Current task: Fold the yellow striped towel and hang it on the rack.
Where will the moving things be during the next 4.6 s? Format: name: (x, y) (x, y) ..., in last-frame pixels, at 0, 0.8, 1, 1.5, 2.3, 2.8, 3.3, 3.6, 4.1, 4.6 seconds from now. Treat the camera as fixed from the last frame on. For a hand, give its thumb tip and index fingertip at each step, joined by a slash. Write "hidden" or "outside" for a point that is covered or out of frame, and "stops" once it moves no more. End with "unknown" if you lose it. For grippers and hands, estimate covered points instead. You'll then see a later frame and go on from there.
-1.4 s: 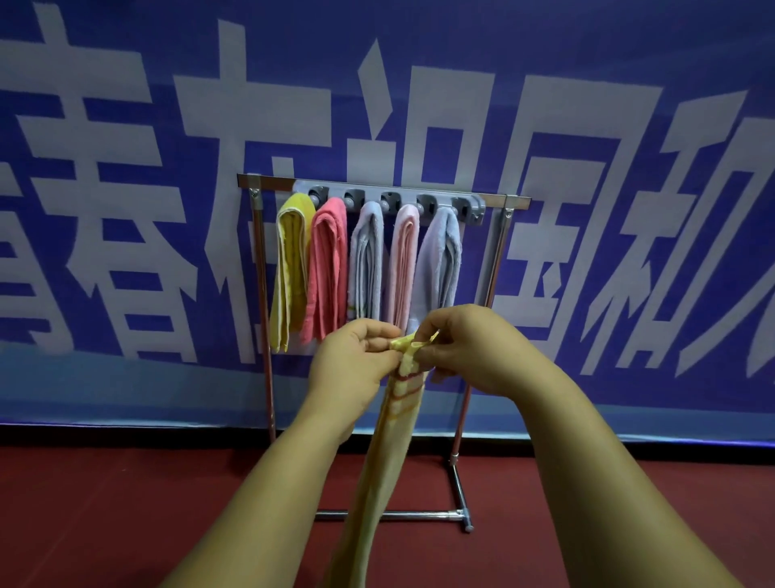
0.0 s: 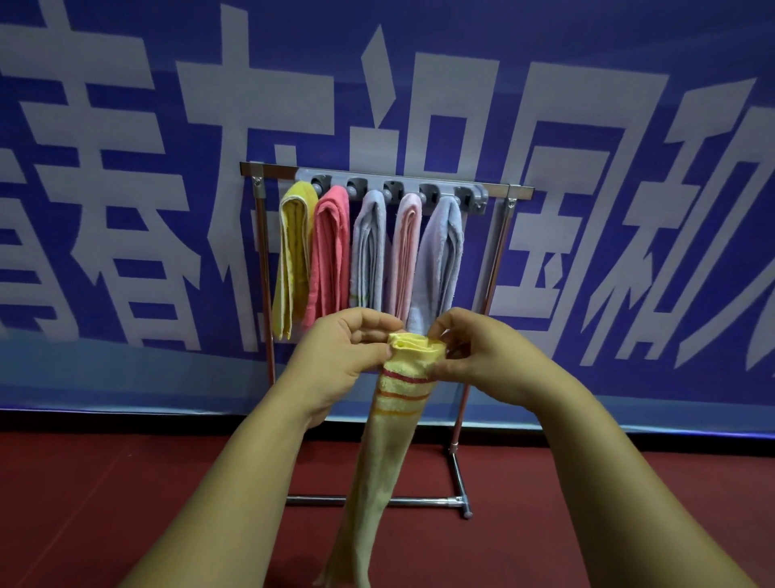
yellow striped towel: (383, 451) (413, 432) (416, 433) (427, 380) (413, 484) (409, 452) (415, 497) (414, 487) (403, 466) (421, 458)
left hand: (389, 354)/(398, 329) (399, 381)/(393, 363) (402, 377)/(398, 367) (404, 387)/(413, 388) (409, 450)/(411, 444) (386, 401)/(392, 383) (403, 454)/(409, 452) (409, 465)/(418, 431) (396, 423)/(398, 400) (411, 418)/(404, 375)
right hand: (426, 370)/(429, 343) (450, 305)/(445, 296) (450, 310)/(445, 299) (464, 274)/(460, 260) (433, 454)/(424, 477) (414, 412)/(411, 416) (435, 441)/(425, 445) (450, 423)/(437, 425) (435, 405)/(420, 409) (435, 416)/(422, 409)

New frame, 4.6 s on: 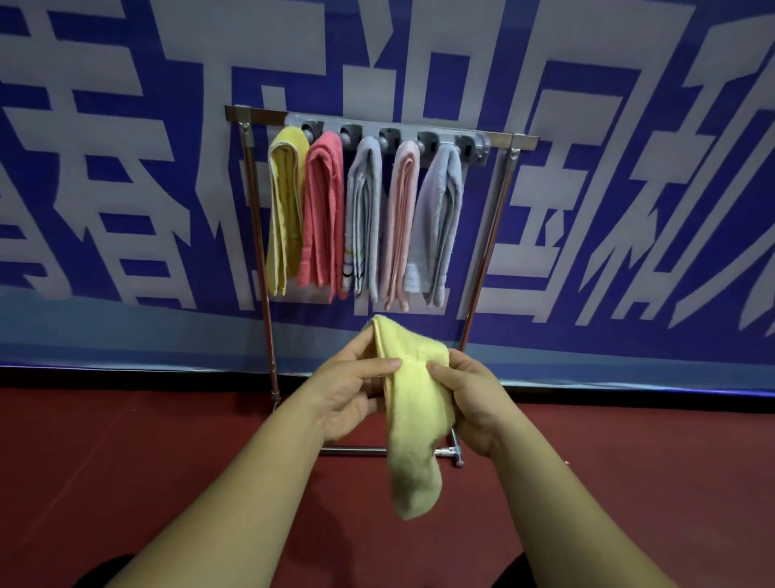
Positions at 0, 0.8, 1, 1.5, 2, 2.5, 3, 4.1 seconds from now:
yellow striped towel: (414, 406) (402, 396) (420, 358) (504, 273) (541, 193) (493, 188) (493, 215) (494, 230)
left hand: (405, 368)/(398, 327) (395, 339)/(388, 326) (385, 283)/(391, 299) (496, 212)/(514, 210) (516, 156)/(512, 168) (479, 129)/(470, 139) (484, 142)/(472, 158) (477, 164)/(476, 155)
right hand: (429, 367)/(417, 360) (418, 338)/(409, 337) (427, 293)/(421, 301) (530, 183)/(521, 200) (539, 142)/(543, 148) (498, 139)/(496, 148) (492, 176)/(496, 183) (499, 159)/(487, 146)

